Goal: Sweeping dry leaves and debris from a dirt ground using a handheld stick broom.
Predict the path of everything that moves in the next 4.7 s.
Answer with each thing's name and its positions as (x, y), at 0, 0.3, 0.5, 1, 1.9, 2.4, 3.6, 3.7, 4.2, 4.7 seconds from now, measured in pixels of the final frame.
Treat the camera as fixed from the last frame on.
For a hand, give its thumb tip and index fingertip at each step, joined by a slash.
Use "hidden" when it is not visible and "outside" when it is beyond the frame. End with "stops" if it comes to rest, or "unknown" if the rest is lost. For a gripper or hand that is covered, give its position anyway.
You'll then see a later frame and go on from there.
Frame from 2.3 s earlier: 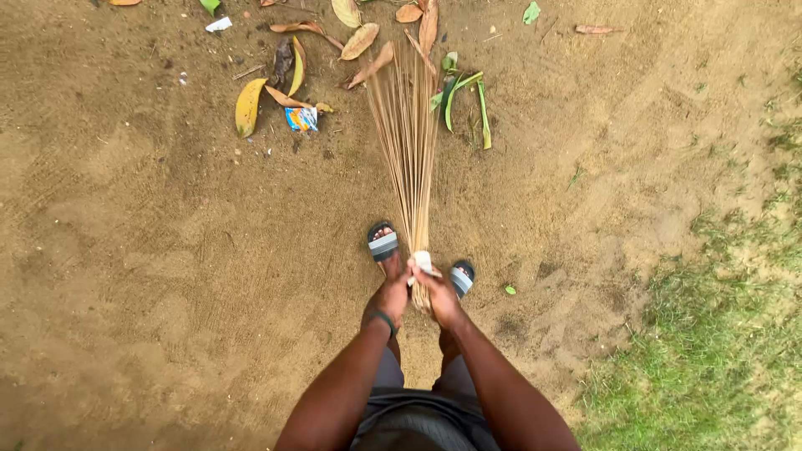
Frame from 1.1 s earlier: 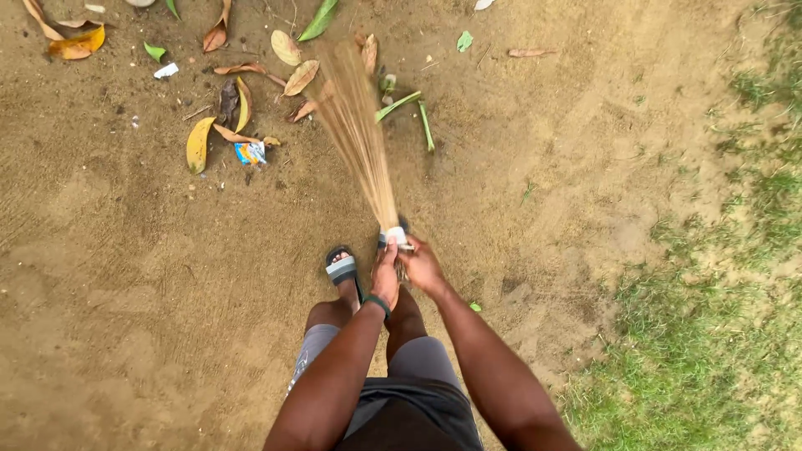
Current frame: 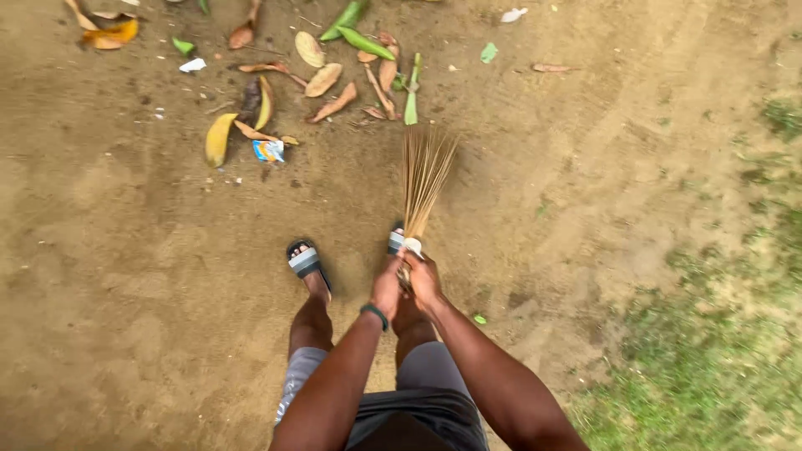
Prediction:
stick broom: (421, 203) (375, 211) (310, 272) (284, 180) (187, 254) (228, 172) (248, 103) (238, 135) (226, 125) (178, 223)
left hand: (397, 257)/(408, 260) (350, 314)/(360, 310) (312, 324)/(312, 322) (259, 281)/(266, 268) (209, 290)/(229, 288) (206, 260)/(226, 255) (201, 180)/(227, 185) (206, 201)/(234, 203) (213, 205)/(241, 214) (197, 246)/(220, 259)
right hand: (403, 251)/(398, 260) (356, 309)/(355, 310) (323, 318)/(315, 325) (278, 271)/(270, 272) (203, 281)/(186, 293) (230, 249)/(224, 248) (235, 176)/(235, 180) (225, 213)/(228, 216) (222, 205)/(228, 204) (200, 268)/(210, 273)

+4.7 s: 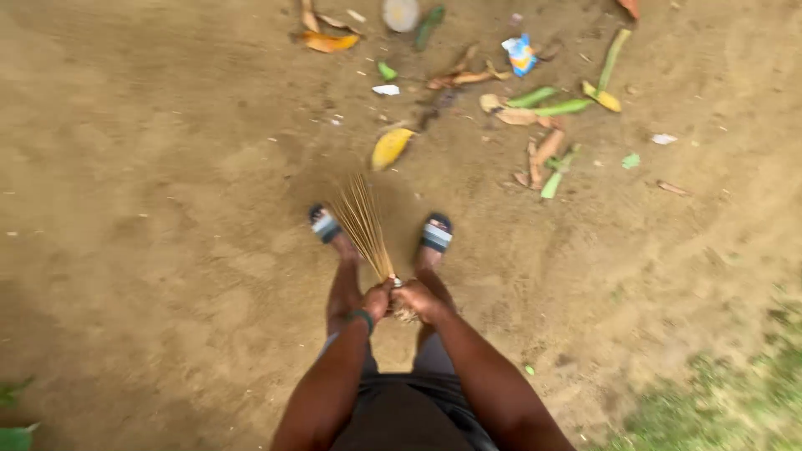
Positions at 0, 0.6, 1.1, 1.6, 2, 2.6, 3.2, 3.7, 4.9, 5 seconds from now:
stick broom: (372, 244) (338, 212) (365, 164) (379, 125) (297, 147) (241, 90) (245, 111) (291, 54) outside outside
broad yellow leaf: (391, 148) (391, 148) (449, 96) (454, 104) stops
orange leaf: (330, 43) (330, 43) (330, 43) (330, 43) (330, 43) outside outside stops
left hand: (390, 272)/(399, 285) (337, 256)/(346, 259) (315, 213)/(328, 219) (312, 182)/(318, 187) (309, 175)/(308, 176) (253, 122)/(253, 146) (199, 124)/(199, 134) (185, 133)/(188, 136) outside outside
right hand: (388, 292)/(391, 297) (342, 268)/(344, 268) (325, 229)/(327, 231) (334, 181)/(332, 179) (306, 177)/(301, 179) (225, 125)/(225, 143) (208, 152)/(217, 152) (216, 126)/(236, 130) outside outside

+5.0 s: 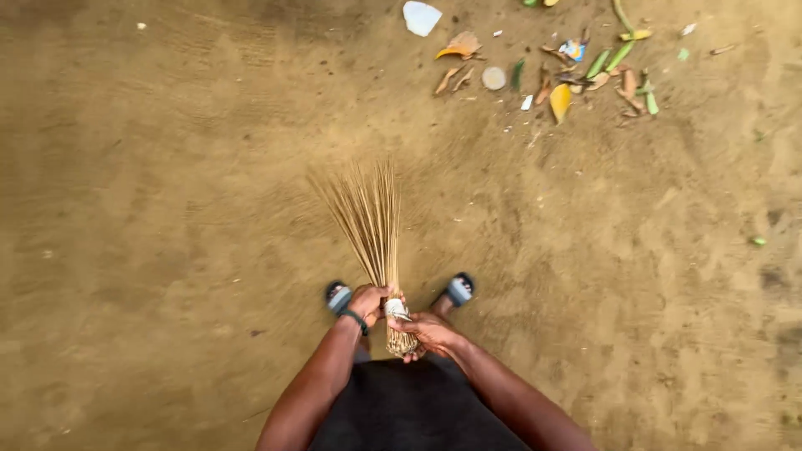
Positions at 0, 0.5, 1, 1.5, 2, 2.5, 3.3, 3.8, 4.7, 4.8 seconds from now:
stick broom: (378, 257) (325, 236) (323, 202) (419, 80) (420, 94) (315, 119) (284, 57) (394, 22) outside outside
left hand: (389, 283)/(397, 286) (338, 257)/(342, 267) (317, 221)/(324, 231) (359, 153)/(362, 161) (339, 149)/(343, 160) (289, 139)/(279, 169) (285, 63)/(290, 93) (323, 39)/(317, 52) outside/(326, 3) outside/(323, 5)
right hand: (393, 320)/(392, 335) (332, 276)/(325, 299) (336, 197)/(327, 204) (407, 123)/(398, 126) (434, 93)/(429, 92) (298, 148)/(288, 149) (281, 71)/(272, 76) (344, 59)/(341, 59) outside outside

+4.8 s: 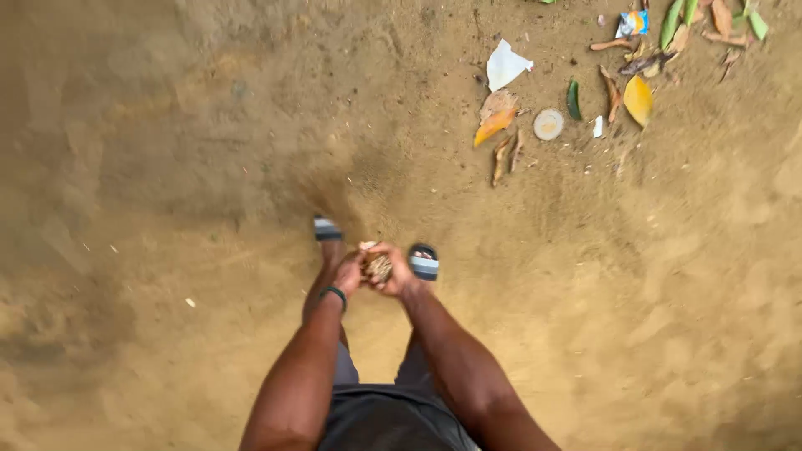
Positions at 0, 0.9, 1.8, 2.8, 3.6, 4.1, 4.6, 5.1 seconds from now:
stick broom: (351, 229) (415, 173) (487, 191) (538, 130) (795, 64) outside outside outside
orange leaf: (495, 124) (495, 124) (493, 49) (498, 34) (498, 34) (498, 34) hidden hidden
left hand: (359, 243)/(369, 247) (344, 244)/(349, 241) (425, 238)/(419, 239) (525, 168)/(521, 180) (727, 108)/(705, 119) outside outside outside
right hand: (373, 246)/(364, 256) (389, 205)/(385, 211) (447, 257)/(461, 254) (539, 181)/(524, 195) (794, 112)/(749, 112) outside outside outside

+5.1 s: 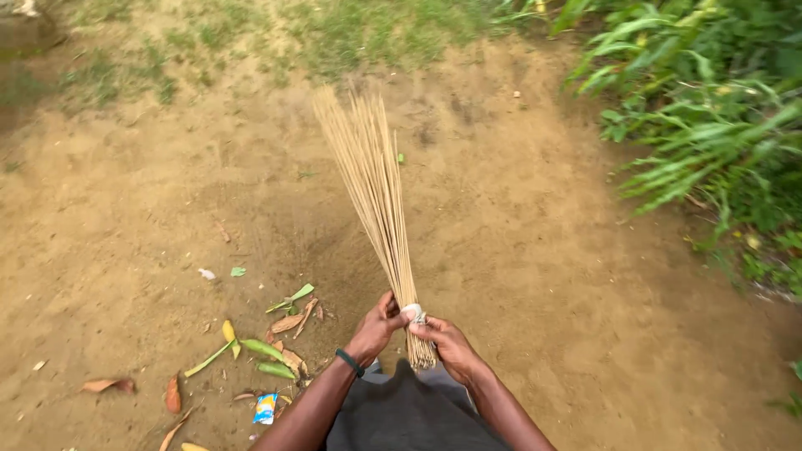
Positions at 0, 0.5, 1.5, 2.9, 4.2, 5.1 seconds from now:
stick broom: (386, 232) (344, 193) (178, 59) outside outside outside
left hand: (410, 315)/(410, 295) (374, 224)/(375, 229) (208, 70)/(218, 70) outside outside outside
right hand: (415, 326)/(409, 324) (381, 218)/(375, 226) (233, 74)/(237, 85) outside/(11, 15) outside outside

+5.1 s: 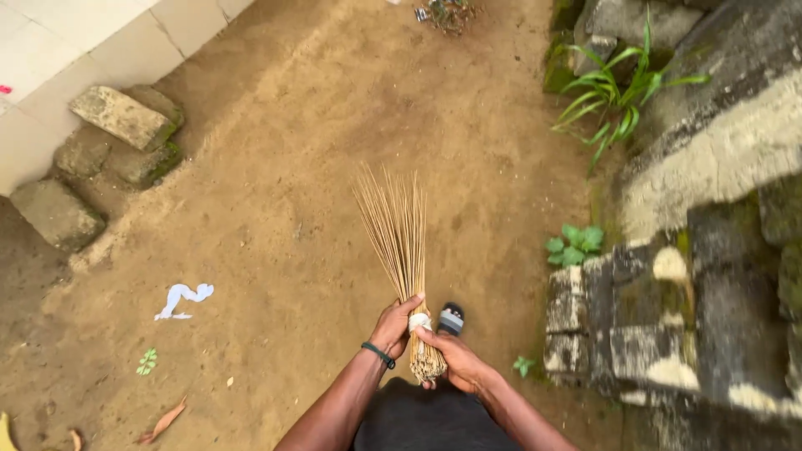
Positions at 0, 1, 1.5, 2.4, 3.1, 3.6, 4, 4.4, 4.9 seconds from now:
stick broom: (407, 276) (434, 128) (417, 81) (435, 27) (440, 48) (442, 63) (440, 80) (429, 132) (409, 219)
left hand: (420, 294)/(422, 296) (445, 151)/(448, 157) (433, 104)/(436, 110) (442, 44)/(447, 51) (453, 66)/(457, 73) (452, 80)/(460, 86) (445, 97)/(460, 93) (438, 145)/(447, 138) (421, 222)/(430, 212)
right hand: (423, 327)/(413, 340) (452, 149)/(452, 168) (438, 103)/(446, 121) (470, 29)/(472, 48) (474, 50)/(480, 58) (477, 60)/(484, 73) (465, 74)/(475, 87) (457, 123)/(472, 134) (440, 206)/(455, 211)

